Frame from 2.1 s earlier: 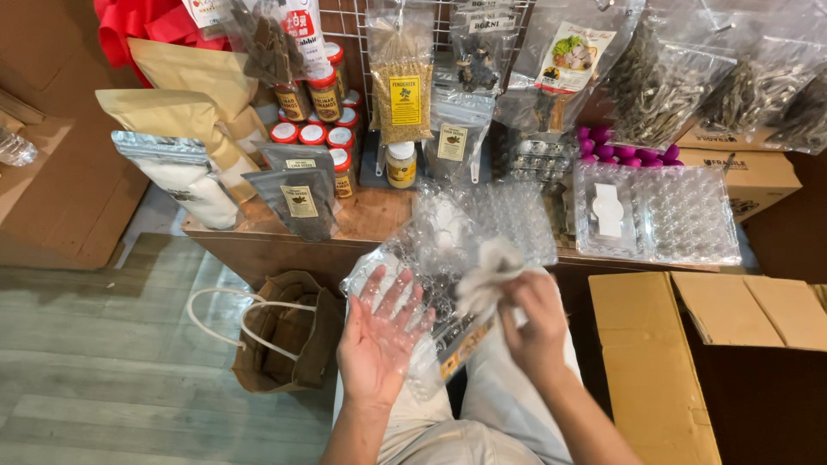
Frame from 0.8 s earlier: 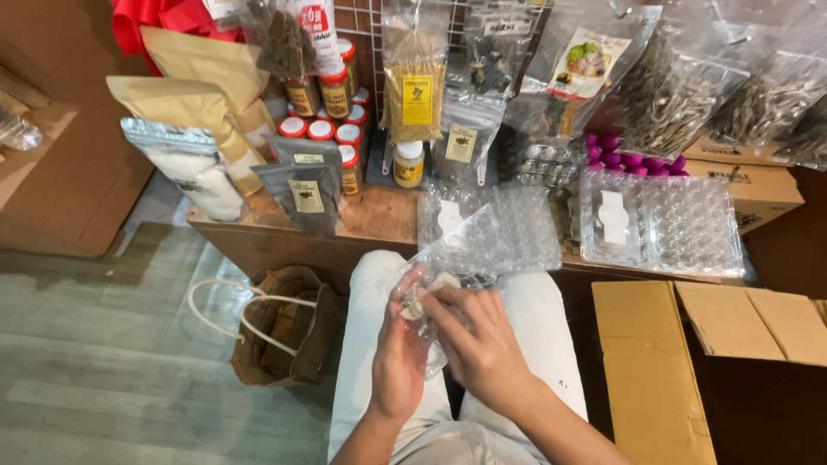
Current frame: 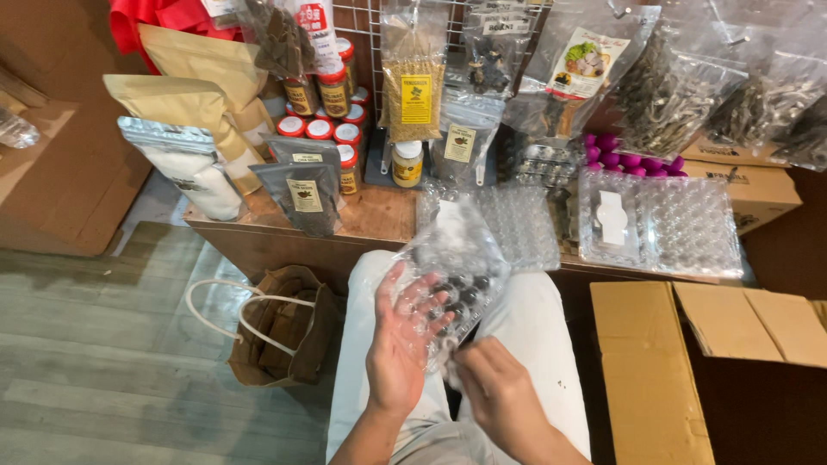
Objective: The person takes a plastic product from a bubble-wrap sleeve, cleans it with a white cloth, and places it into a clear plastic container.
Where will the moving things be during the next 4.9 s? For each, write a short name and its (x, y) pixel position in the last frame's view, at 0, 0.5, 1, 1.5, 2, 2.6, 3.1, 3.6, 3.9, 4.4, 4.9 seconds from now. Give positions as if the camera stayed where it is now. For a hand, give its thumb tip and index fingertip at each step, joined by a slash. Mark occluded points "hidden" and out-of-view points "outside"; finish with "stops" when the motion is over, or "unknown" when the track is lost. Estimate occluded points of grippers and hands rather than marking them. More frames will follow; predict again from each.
clear plastic quail-egg clamshell with orange label: (448, 287) (446, 314) (440, 309) (462, 290) (460, 306) (468, 310) (464, 294) (466, 318) (470, 318) (465, 311) (482, 335)
crumpled white cloth: (452, 364) (470, 288) (449, 273) (465, 328) (487, 276) (492, 266) (512, 329) (501, 272) (514, 335) (518, 351) (534, 272)
left hand: (385, 312)/(405, 272) (417, 320)/(440, 285) (403, 312)/(428, 279) (385, 295)/(429, 272) (398, 301)/(447, 285) (405, 308)/(449, 287) (376, 307)/(419, 282) (406, 322)/(453, 302) (401, 321)/(448, 302) (384, 314)/(427, 290) (410, 333)/(456, 316)
right hand: (460, 371)/(458, 373) (463, 284)/(463, 284) (454, 286)/(449, 273) (470, 356)/(471, 358) (481, 294)/(482, 293) (490, 264)/(484, 259) (523, 347)/(515, 347) (517, 282)/(507, 281) (518, 349)/(515, 345) (518, 369)/(510, 362) (524, 268)/(529, 273)

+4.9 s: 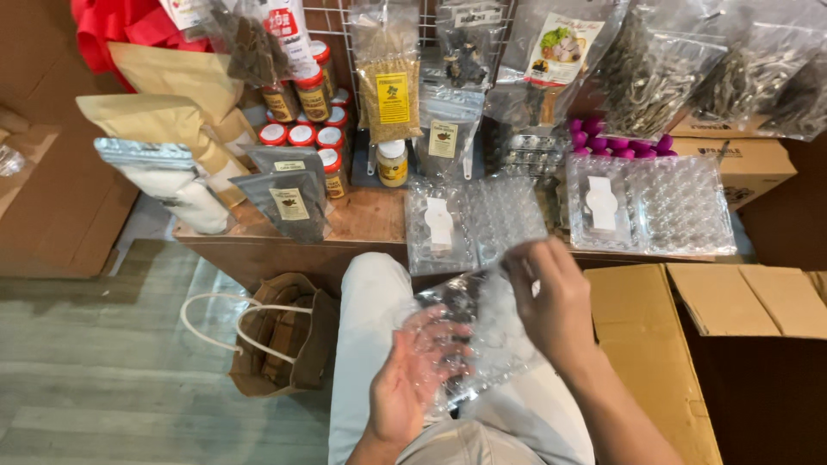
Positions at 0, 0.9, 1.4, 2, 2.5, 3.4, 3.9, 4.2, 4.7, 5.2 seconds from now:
clear plastic quail-egg clamshell with orange label: (472, 336) (479, 331) (478, 334) (458, 321) (460, 308) (465, 309) (455, 314) (449, 306) (440, 300) (419, 300)
crumpled white cloth: (519, 269) (534, 377) (520, 289) (502, 278) (397, 366) (411, 364) (473, 337) (419, 379) (417, 368) (494, 299)
left hand: (399, 338)/(445, 318) (389, 332)/(432, 311) (408, 337)/(460, 320) (371, 321)/(428, 303) (381, 320)/(429, 299) (384, 314)/(429, 299) (379, 310)/(429, 297) (360, 306)/(406, 291) (356, 304)/(400, 289) (337, 294)/(377, 274)
right hand: (509, 265)/(514, 271) (535, 396)/(530, 394) (566, 315)/(508, 306) (548, 289)/(498, 291) (419, 377)/(393, 384) (408, 407)/(402, 397) (483, 345)/(472, 358) (423, 412)/(416, 399) (421, 411)/(411, 399) (478, 305)/(487, 300)

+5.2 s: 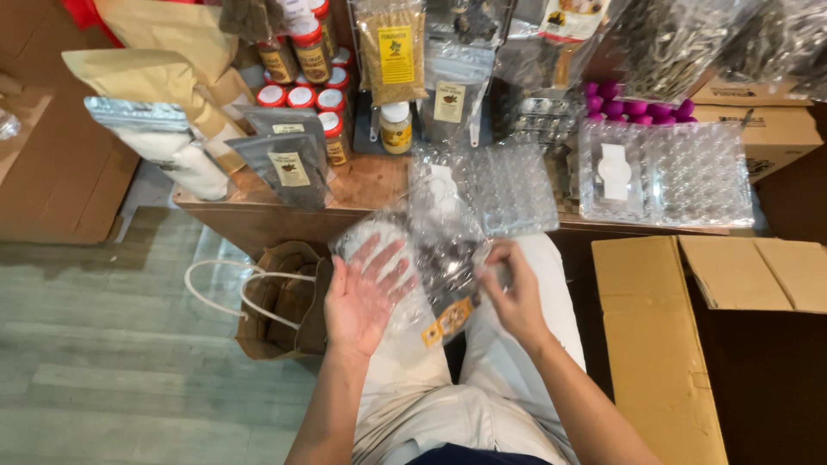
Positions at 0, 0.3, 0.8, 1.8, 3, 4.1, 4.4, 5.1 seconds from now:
clear plastic quail-egg clamshell with orange label: (420, 269) (443, 255) (426, 245) (389, 258) (410, 252) (435, 303) (444, 303) (463, 275)
crumpled white cloth: (498, 269) (524, 210) (450, 267) (398, 313) (488, 264) (409, 303) (430, 276) (417, 285)
left hand: (336, 261)/(378, 242) (388, 299)/(413, 248) (415, 278)/(447, 245) (350, 279)/(376, 244) (391, 307)/(388, 246) (432, 317)/(444, 239) (448, 306)/(445, 266) (437, 303)/(435, 261)
right hand: (481, 275)/(490, 270) (512, 224)/(530, 203) (463, 281)/(460, 274) (423, 345)/(398, 328) (497, 286)/(490, 261) (432, 302)/(428, 313) (443, 285)/(456, 282) (435, 302)/(436, 292)

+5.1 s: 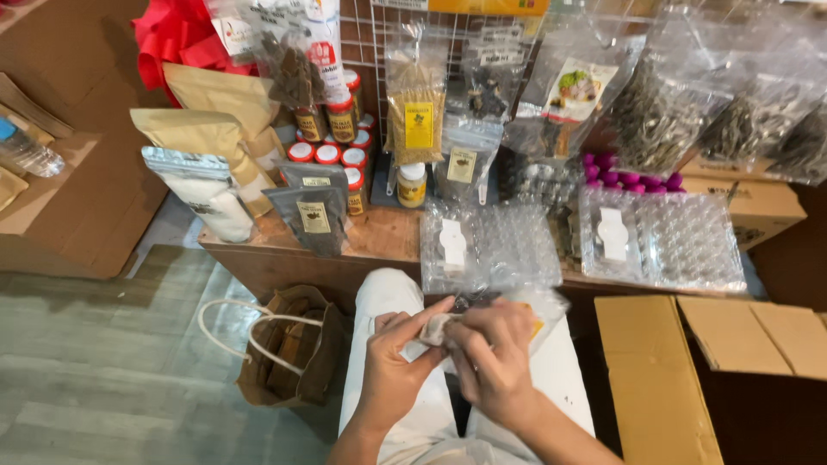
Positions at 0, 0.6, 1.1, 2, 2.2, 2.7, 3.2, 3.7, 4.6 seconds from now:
clear plastic quail-egg clamshell with orange label: (478, 323) (476, 337) (436, 329) (462, 337) (464, 338) (473, 330) (471, 328) (478, 322) (476, 350)
crumpled white cloth: (437, 329) (455, 350) (439, 330) (476, 304) (478, 303) (524, 280) (528, 285) (541, 271) (541, 327)
left hand: (453, 349)/(452, 308) (465, 372)/(462, 323) (455, 354)/(458, 317) (457, 355)/(459, 317) (459, 356)/(461, 319) (454, 354)/(467, 333) (459, 355)/(465, 320) (451, 357)/(462, 338) (460, 352)/(458, 352)
right hand: (453, 346)/(454, 337) (460, 360)/(456, 360) (457, 343)/(454, 345) (486, 318)/(489, 316) (488, 317)/(488, 317) (530, 291)/(529, 285) (533, 292)/(530, 290) (540, 279)/(544, 285) (532, 327)/(531, 317)

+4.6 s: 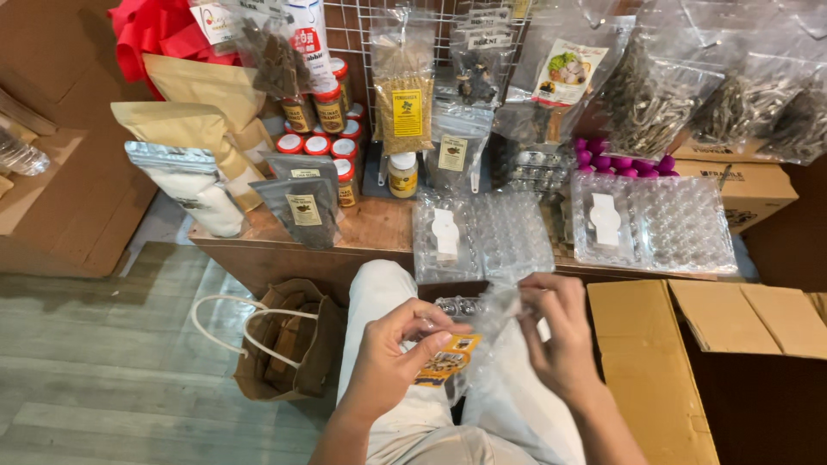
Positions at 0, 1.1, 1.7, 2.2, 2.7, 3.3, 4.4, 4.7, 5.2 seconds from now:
clear plastic quail-egg clamshell with orange label: (468, 338) (470, 328) (480, 299) (465, 291) (493, 331) (504, 317) (488, 316) (478, 314) (477, 305)
crumpled white cloth: (532, 314) (526, 286) (454, 370) (453, 363) (465, 297) (434, 291) (441, 322) (477, 282) (441, 310)
left hand: (451, 340)/(449, 340) (440, 327)/(440, 327) (367, 349)/(399, 277) (412, 332)/(383, 281) (417, 317)/(417, 275) (426, 308)/(432, 272) (389, 303)/(412, 265) (375, 301)/(400, 261) (375, 298)/(400, 258)
right hand: (524, 314)/(523, 304) (527, 302)/(528, 292) (472, 382)/(469, 388) (472, 380)/(471, 377) (466, 304)/(464, 310) (442, 301)/(438, 284) (454, 323)/(440, 326) (474, 297)/(478, 279) (453, 320)/(450, 311)

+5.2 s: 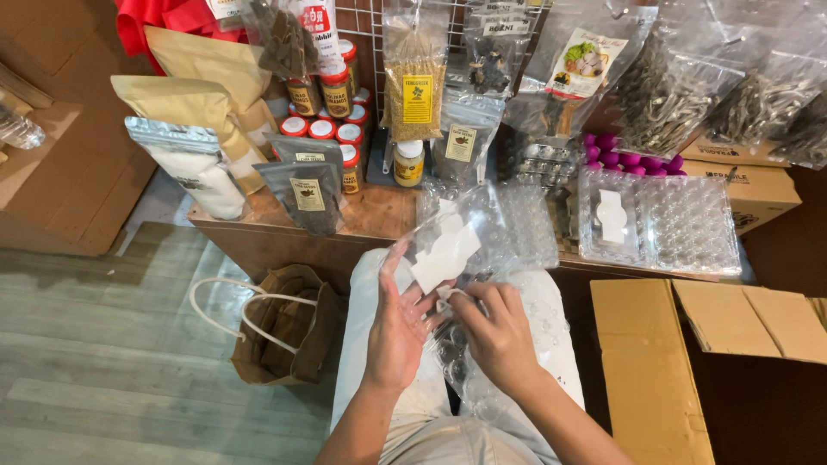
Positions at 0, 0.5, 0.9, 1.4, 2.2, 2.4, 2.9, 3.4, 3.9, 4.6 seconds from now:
clear plastic quail-egg clamshell with orange label: (485, 297) (484, 282) (485, 282) (497, 299) (501, 332) (486, 340) (485, 332) (487, 327) stops
crumpled white cloth: (447, 301) (435, 322) (418, 317) (411, 318) (417, 292) (421, 289) (428, 266) (445, 253) (477, 247) (491, 242)
left hand: (382, 287)/(407, 247) (385, 283)/(406, 246) (378, 287)/(401, 249) (376, 291)/(405, 256) (403, 304)/(442, 282) (406, 306)/(441, 286) (398, 301)/(426, 270) (390, 297)/(424, 265) (384, 295)/(423, 264) (375, 295)/(415, 260)
right hand: (459, 311)/(456, 303) (435, 332)/(434, 327) (420, 331)/(418, 317) (409, 322)/(405, 317) (420, 292)/(411, 262) (415, 284)/(420, 271) (439, 270)/(435, 247) (459, 258)/(488, 200) (480, 253)/(488, 235) (501, 248)/(492, 223)

